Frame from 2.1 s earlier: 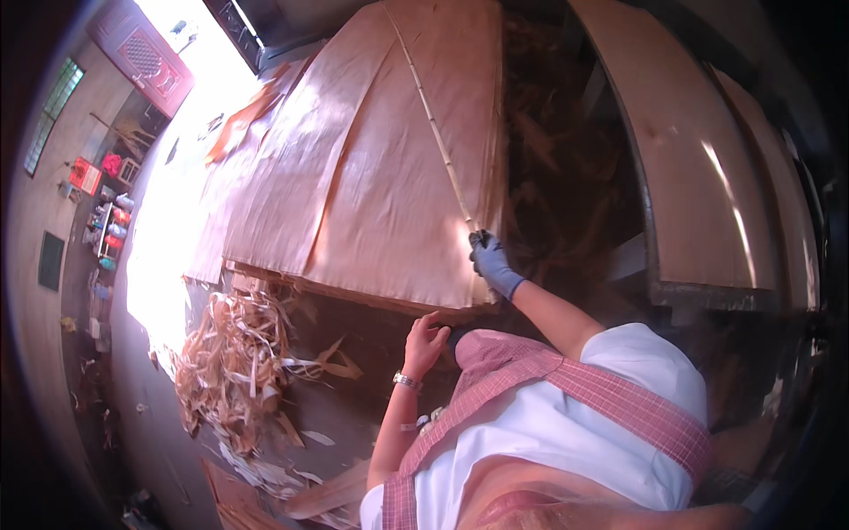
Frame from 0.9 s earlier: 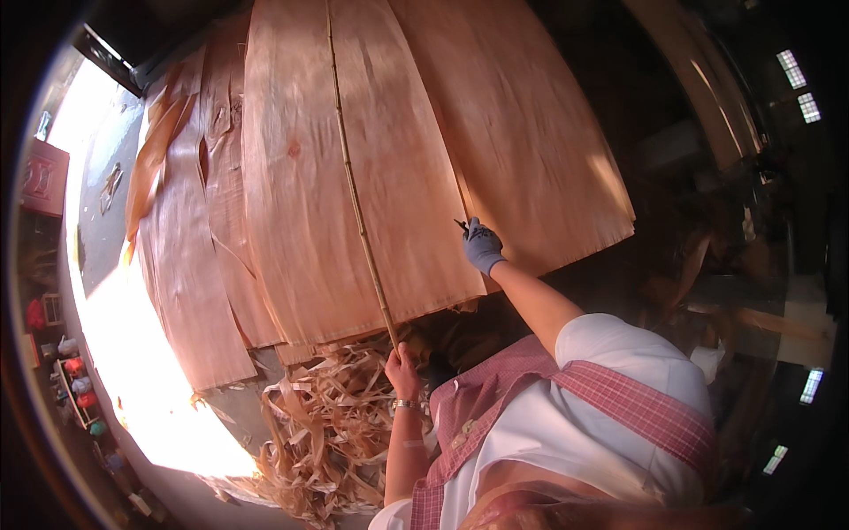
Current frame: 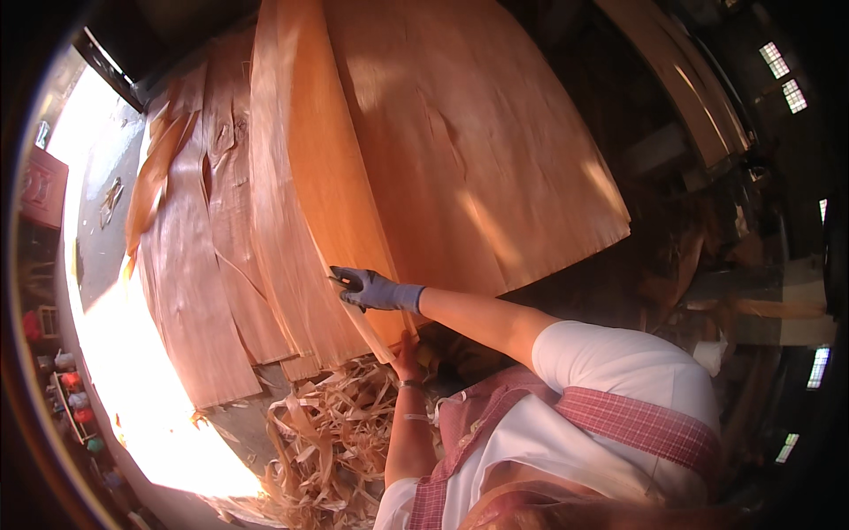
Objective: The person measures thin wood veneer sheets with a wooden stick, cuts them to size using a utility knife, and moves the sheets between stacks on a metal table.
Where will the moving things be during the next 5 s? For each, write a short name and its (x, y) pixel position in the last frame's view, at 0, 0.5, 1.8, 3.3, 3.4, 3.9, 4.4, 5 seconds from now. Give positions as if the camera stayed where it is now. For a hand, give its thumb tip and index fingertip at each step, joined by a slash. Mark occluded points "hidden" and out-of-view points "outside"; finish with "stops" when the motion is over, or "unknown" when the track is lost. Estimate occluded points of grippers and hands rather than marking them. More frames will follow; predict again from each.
thin wood veneer sheet with a red knot: (332, 185) (459, 175) (766, 164) (746, 113) (746, 111) (760, 109) stops
utility knife: (340, 280) (539, 297) hidden (734, 143) (734, 139) (731, 143) (732, 151) (735, 141)
white perforated tape strip: hidden hidden (691, 231) (725, 168) (724, 165) (733, 173) stops
left hand: (408, 333)/(410, 332) (508, 317)/(516, 315) (703, 202)/(697, 204) (718, 132)/(716, 133) (716, 130)/(713, 131) (720, 139)/(719, 144) stops
right hand: (341, 295)/(334, 269) (513, 256)/(513, 252) (743, 236)/(743, 235) (734, 134)/(730, 135) (734, 131)/(730, 132) (731, 137)/(729, 141) (733, 151)/(731, 152) (735, 138)/(732, 137)

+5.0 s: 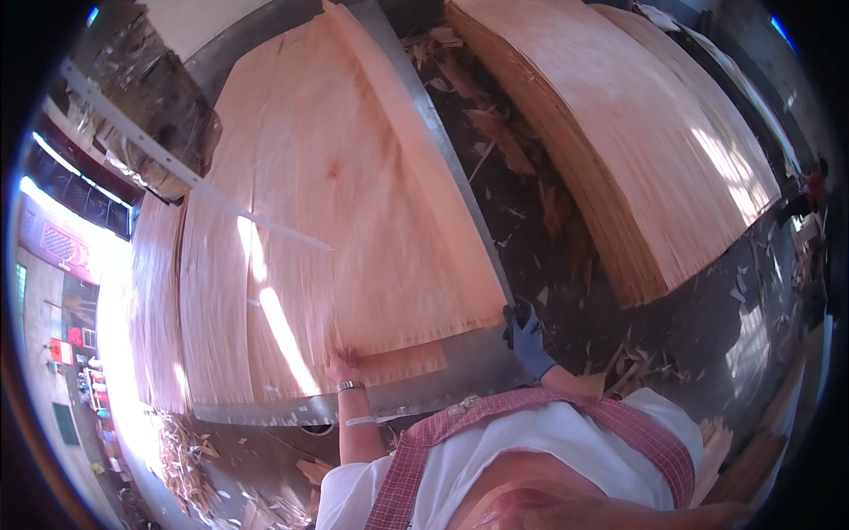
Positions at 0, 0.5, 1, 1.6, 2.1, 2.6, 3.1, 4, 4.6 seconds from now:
bamboo measuring stick: hidden hidden (418, 143) (469, 197) hidden hidden hidden hidden hidden
thin wood veneer sheet with a red knot: (378, 205) (362, 209) (354, 211) (374, 220) (352, 249) (346, 265) (353, 241) (379, 221) (392, 237)
utility knife: (509, 322) (485, 321) (463, 334) (520, 367) (647, 269) (545, 190) (412, 128) (379, 85) (384, 78)
white perforated tape strip: (371, 420) (359, 427) (346, 425) (342, 434) (405, 461) (474, 442) hidden hidden hidden
left hand: (332, 347)/(332, 349) (309, 356)/(310, 359) (299, 365)/(300, 365) (306, 377)/(307, 378) (353, 378)/(362, 378) (417, 378)/(419, 385) (433, 384)/(439, 391) (373, 327)/(378, 334) (471, 375)/(477, 379)
right hand: (509, 312)/(513, 306) (482, 303)/(481, 315) (464, 315)/(463, 328) (519, 352)/(515, 364) (646, 257)/(648, 259) (553, 191)/(548, 180) (418, 129)/(410, 119) (380, 84)/(378, 77) (379, 84)/(378, 79)

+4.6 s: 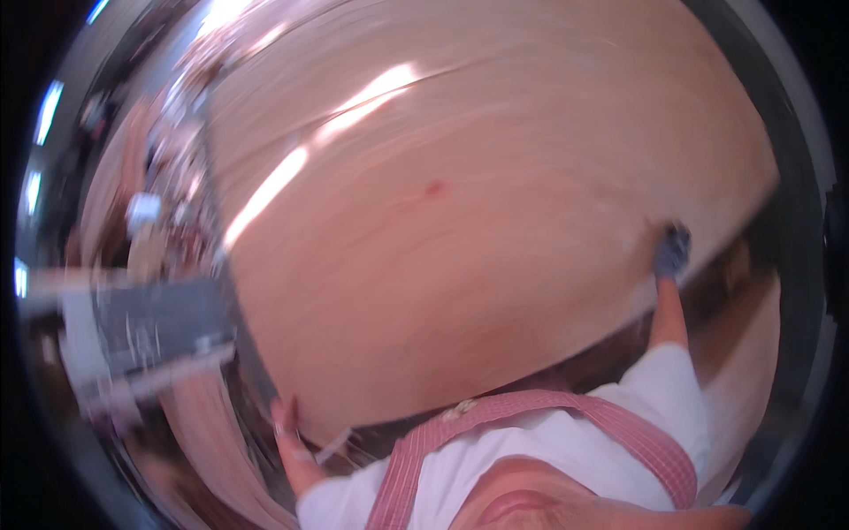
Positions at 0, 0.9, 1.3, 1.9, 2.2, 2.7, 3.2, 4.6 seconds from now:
thin wood veneer sheet with a red knot: (478, 238) (482, 214) (479, 217) (500, 201) (500, 201) (500, 201) (500, 201) (763, 107)
utility knife: (670, 233) (620, 207) (614, 207) (607, 226) (636, 212) (724, 181) (767, 173) (753, 123)
left hand: (291, 387)/(289, 392) (304, 392)/(305, 398) (301, 393)/(302, 399) (519, 347)/(501, 320) (526, 304)/(506, 277) (663, 188)/(653, 167) (747, 168)/(749, 150) (778, 110)/(773, 108)
right hand: (659, 227)/(669, 222) (615, 204)/(622, 194) (609, 204)/(616, 193) (608, 228)/(609, 219) (639, 220)/(635, 209) (724, 183)/(726, 176) (765, 171)/(768, 180) (757, 112)/(749, 113)

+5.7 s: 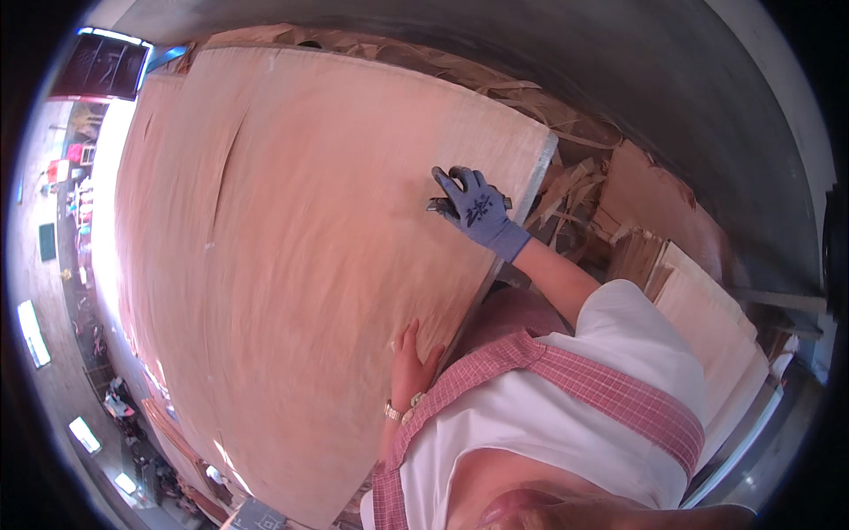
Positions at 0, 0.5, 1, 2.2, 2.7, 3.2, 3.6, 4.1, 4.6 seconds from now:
utility knife: (439, 207) (443, 211) (337, 429) (267, 492) (253, 489) (253, 486) (253, 486) (253, 475) (245, 442)
white perforated tape strip: hidden hidden hidden hidden (314, 509) (314, 511) (288, 490) (281, 492) (272, 493)
left hand: (440, 347)/(414, 321) (415, 415)/(406, 397) (382, 493)/(374, 486) (270, 502)/(262, 503) (265, 490)/(255, 491) (266, 491)/(257, 491) (260, 483)/(254, 483) (260, 473)/(254, 471) (266, 465)/(252, 461)
right hand: (448, 201)/(448, 168) (437, 212)/(437, 187) (335, 429)/(322, 422) (270, 493)/(267, 490) (254, 489)/(251, 486) (254, 487)/(252, 483) (254, 484)/(251, 481) (255, 475)/(250, 471) (249, 445)/(246, 440)

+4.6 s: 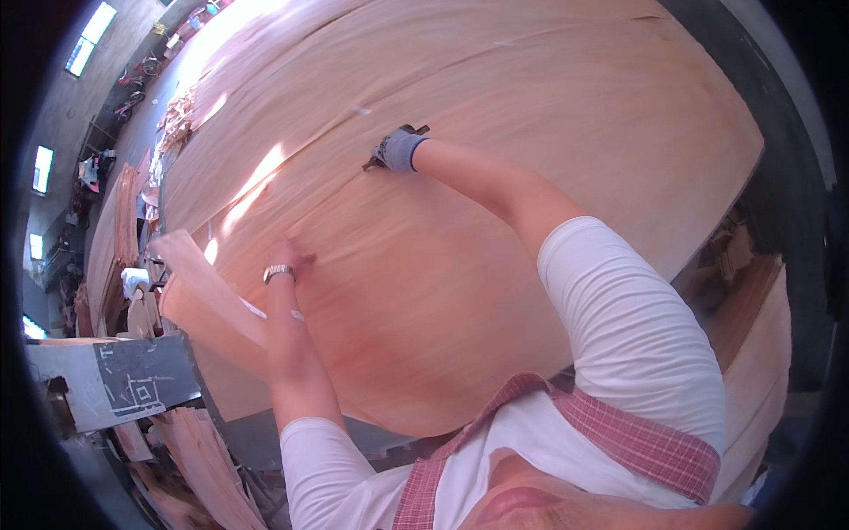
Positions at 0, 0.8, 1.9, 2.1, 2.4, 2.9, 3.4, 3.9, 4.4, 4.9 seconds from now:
utility knife: (374, 162) (512, 97) (667, 54) (684, 50) (695, 54) (662, 48) (642, 46) (617, 45) (588, 45) (616, 69)
white perforated tape strip: (259, 311) (457, 211) hidden hidden hidden (636, 134) (611, 144) (578, 147) (585, 144) (584, 144)
narrow veneer offcut strip: hidden hidden hidden hidden hidden (691, 40) (702, 23) (714, 242) (667, 136) (764, 164)
narrow veneer offcut strip: hidden hidden hidden hidden hidden hidden hidden (690, 23) (690, 23) (761, 111)
left hand: (322, 247)/(295, 226) (517, 123)/(484, 101) (591, 109)/(570, 75) (592, 110)/(572, 75) (595, 111)/(573, 74) (595, 107)/(576, 72) (586, 102)/(562, 61) (576, 100)/(544, 64) stops
right hand: (378, 170)/(377, 164) (525, 99)/(520, 97) (672, 54)/(669, 53) (687, 50)/(682, 48) (703, 55)/(697, 51) (669, 49)/(666, 45) (715, 37)/(712, 29) (779, 226)/(780, 226) (591, 47)/(589, 49) (759, 127)/(761, 132)

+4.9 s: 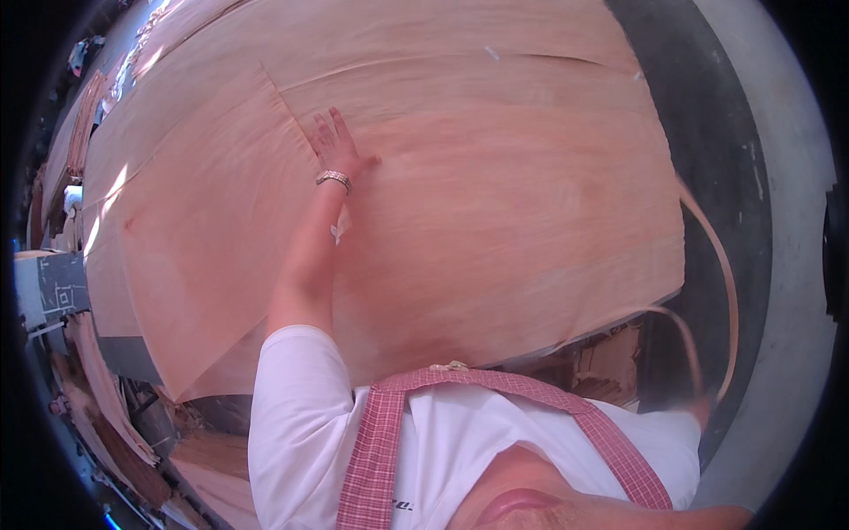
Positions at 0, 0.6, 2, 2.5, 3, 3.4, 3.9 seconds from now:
utility knife: (439, 137) (456, 210) (327, 220) (350, 224) (375, 268) (468, 262) (637, 198)
white perforated tape strip: (336, 233) (310, 232) (301, 243) (330, 236) (345, 272) (389, 271) (602, 249)
left hand: (373, 160)/(327, 109) (368, 142)/(327, 107) (354, 146)/(333, 116) (334, 174)/(328, 137) (324, 189)/(311, 150) (329, 188)/(315, 151) (289, 201)/(279, 166)
right hand: (704, 281)/(703, 287) (454, 219)/(449, 222) (330, 240)/(330, 239) (348, 243)/(346, 234) (371, 284)/(368, 278) (450, 289)/(448, 283) (565, 222)/(560, 221)

